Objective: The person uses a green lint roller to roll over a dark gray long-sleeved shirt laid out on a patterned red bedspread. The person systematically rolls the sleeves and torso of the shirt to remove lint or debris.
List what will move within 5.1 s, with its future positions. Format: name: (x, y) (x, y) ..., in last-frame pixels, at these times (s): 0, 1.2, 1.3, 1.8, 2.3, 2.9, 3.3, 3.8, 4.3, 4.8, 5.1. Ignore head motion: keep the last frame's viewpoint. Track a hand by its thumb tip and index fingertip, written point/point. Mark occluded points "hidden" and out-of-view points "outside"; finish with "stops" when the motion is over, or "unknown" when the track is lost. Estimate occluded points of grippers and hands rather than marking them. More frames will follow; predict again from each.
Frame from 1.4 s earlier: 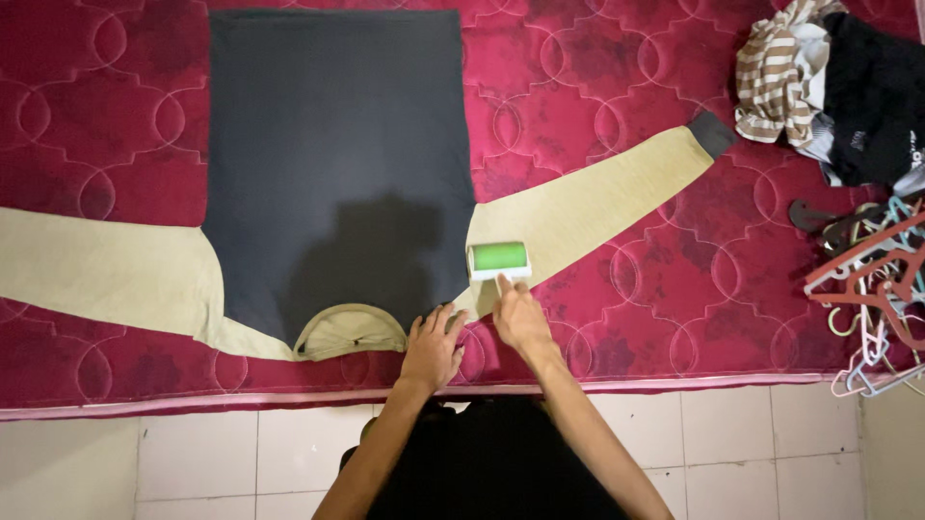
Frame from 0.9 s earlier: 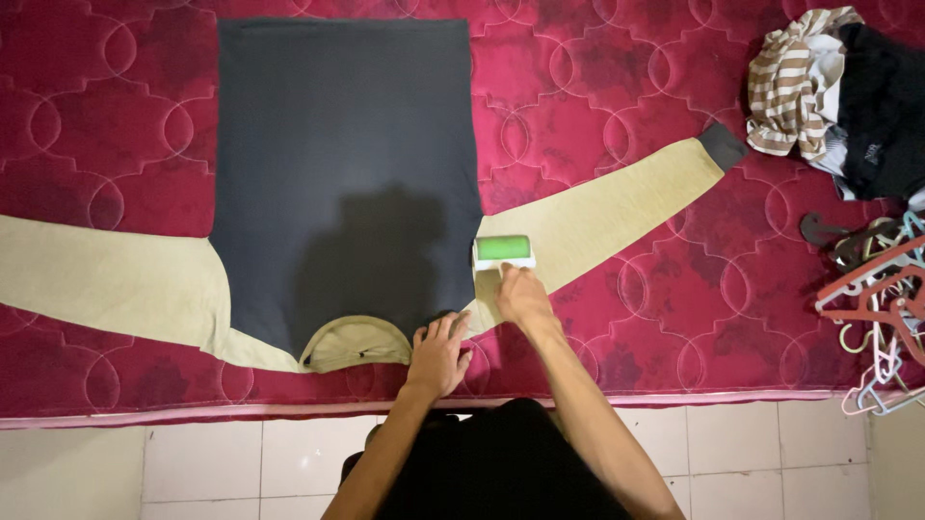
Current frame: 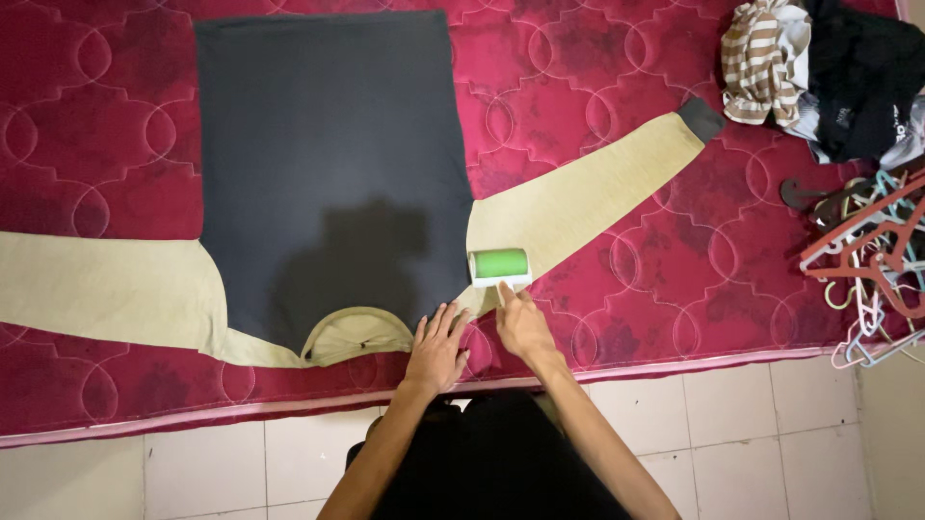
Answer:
green and white lint roller: (500, 267) (514, 317) (512, 316) (454, 292) (476, 319) (487, 322) (483, 315) (480, 320) (459, 313) (462, 320) (463, 328)
left hand: (467, 353)/(466, 310) (432, 381)/(436, 342) (432, 380)/(432, 344) (446, 382)/(437, 337) (450, 385)/(435, 340) (455, 383)/(439, 340) (451, 380)/(437, 340) (453, 381)/(436, 340) (449, 381)/(434, 343) (421, 364)/(417, 331) (416, 373)/(415, 333)
right hand: (501, 309)/(504, 279) (523, 354)/(524, 327) (522, 353)/(524, 326) (471, 331)/(466, 303) (493, 361)/(487, 329) (506, 362)/(496, 332) (503, 357)/(494, 326) (508, 360)/(494, 329) (484, 355)/(472, 324) (486, 369)/(477, 331) (480, 374)/(476, 338)

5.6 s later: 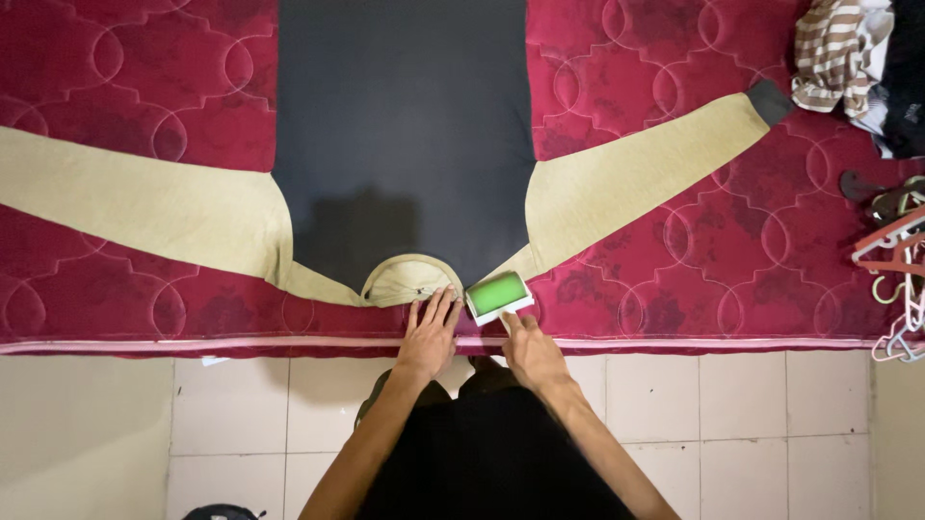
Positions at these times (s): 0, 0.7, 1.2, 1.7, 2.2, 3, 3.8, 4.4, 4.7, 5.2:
green and white lint roller: (499, 298) (503, 293) (482, 262) (480, 257) (496, 290) (488, 281) (495, 259) (493, 261) (484, 228) (503, 288)
left hand: (454, 339)/(457, 299) (455, 330)/(455, 299) (446, 318)/(445, 275) (444, 322)/(439, 280) (444, 325)/(438, 284) (442, 322)/(439, 279) (448, 317)/(457, 281) (445, 315)/(456, 287) (445, 315)/(456, 287) (449, 316)/(449, 275)
right hand: (512, 342)/(508, 311) (518, 338)/(514, 306) (497, 304)/(493, 277) (495, 300)/(490, 272) (507, 322)/(505, 300) (501, 322)/(500, 295) (505, 299)/(505, 273) (498, 297)/(502, 275) (491, 274)/(493, 245) (513, 325)/(514, 300)

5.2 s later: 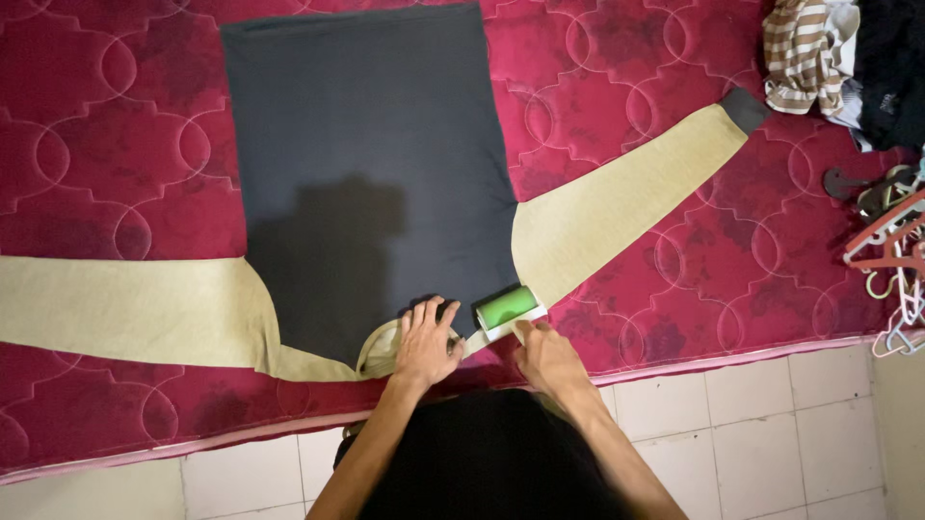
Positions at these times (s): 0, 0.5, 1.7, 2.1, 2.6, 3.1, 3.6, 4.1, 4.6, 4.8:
green and white lint roller: (509, 311) (504, 256) (495, 209) (505, 235) (486, 299) (460, 261) (464, 272) (443, 215) (471, 301) (485, 323)
left hand: (459, 345)/(452, 303) (463, 345)/(461, 303) (462, 339)/(460, 302) (445, 337)/(444, 309) (420, 340)/(409, 307) (427, 347)/(418, 315) (422, 347)/(414, 313) (420, 351)/(415, 314) (419, 353)/(412, 317) (418, 354)/(411, 321)
right hand: (524, 348)/(522, 321) (511, 297)/(513, 269) (504, 247)/(506, 221) (513, 272)/(516, 247) (506, 335)/(495, 308) (472, 304)/(470, 275) (473, 310)/(472, 283) (451, 259)/(454, 228) (484, 344)/(482, 313) (496, 355)/(497, 328)

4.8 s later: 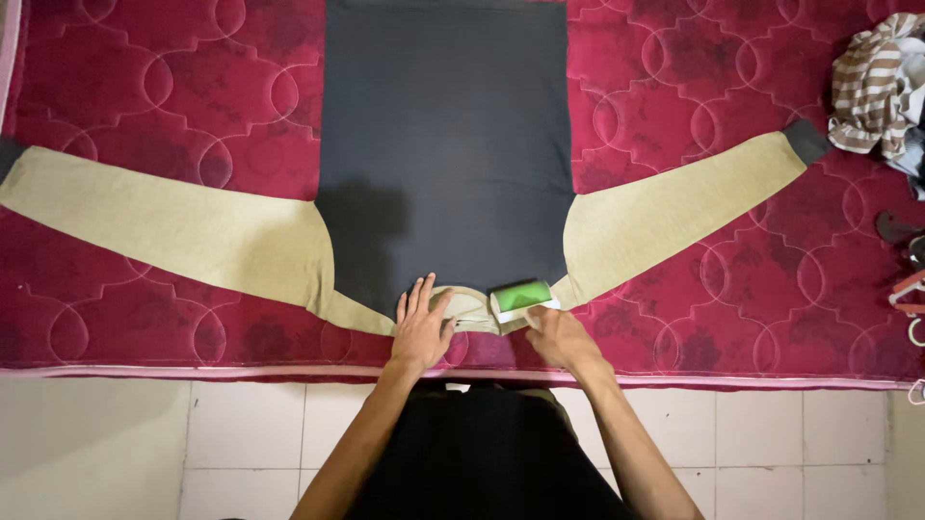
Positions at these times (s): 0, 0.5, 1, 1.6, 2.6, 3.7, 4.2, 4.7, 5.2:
green and white lint roller: (523, 300) (512, 270) (510, 276) (502, 258) (496, 262) (489, 285) (486, 260) (479, 219) (482, 259)
left hand: (451, 322)/(450, 290) (441, 312)/(436, 284) (441, 315)/(435, 292) (445, 308)/(434, 300) stops
right hand: (530, 332)/(534, 309) (513, 302)/(517, 280) (515, 308)/(516, 286) (512, 294)/(509, 269) (507, 292)/(505, 280) (496, 316)/(497, 308) (493, 297)/(490, 284) (478, 260)/(483, 236) (485, 300)/(488, 275)

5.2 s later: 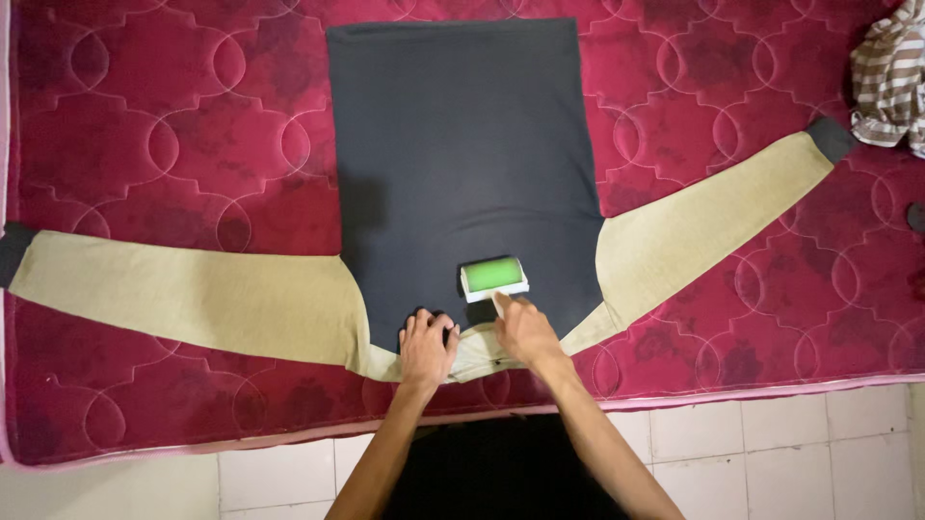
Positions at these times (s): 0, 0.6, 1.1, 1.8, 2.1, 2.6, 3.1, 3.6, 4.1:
green and white lint roller: (493, 279) (483, 243) (507, 285) (492, 225) (493, 223) (497, 220) (490, 184) (490, 184) (497, 207)
left hand: (457, 330)/(450, 329) (455, 331)/(446, 330) (450, 332)/(441, 333) (439, 207)/(443, 189) (464, 169)/(466, 140) (464, 164)/(466, 136) (445, 206)/(441, 175) (465, 258)/(451, 224) (462, 260)/(448, 226)
right hand: (500, 321)/(500, 294) (489, 289)/(492, 257) (517, 324)/(516, 296) (499, 265)/(499, 243) (501, 258)/(499, 239) (502, 252)/(502, 235) (496, 227)/(497, 203) (495, 227)/(494, 200) (506, 251)/(504, 223)

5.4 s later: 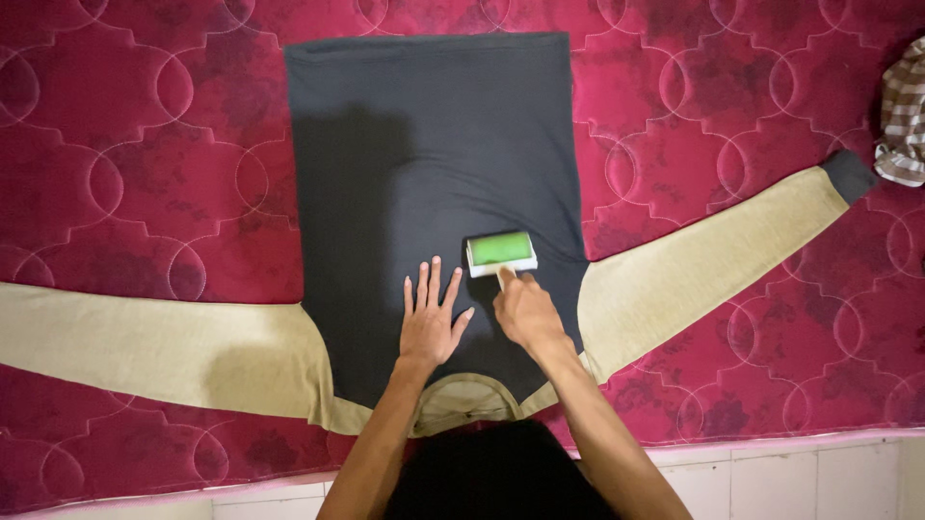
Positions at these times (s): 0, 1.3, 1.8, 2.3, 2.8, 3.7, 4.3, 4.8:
green and white lint roller: (500, 253) (540, 288) (535, 287) (537, 282) (553, 263) (568, 250) stops
left hand: (471, 311)/(457, 269) (492, 257)/(498, 231) (551, 206)/(568, 193) (563, 192)/(563, 183) (570, 206)/(564, 184) (529, 179)/(536, 147) (546, 109)/(548, 80) (560, 62)/(555, 39)
right hand: (502, 295)/(505, 273) (541, 337)/(545, 306) (536, 337)/(541, 303) (536, 337)/(543, 302) (546, 315)/(555, 282) (564, 296)/(573, 268) stops

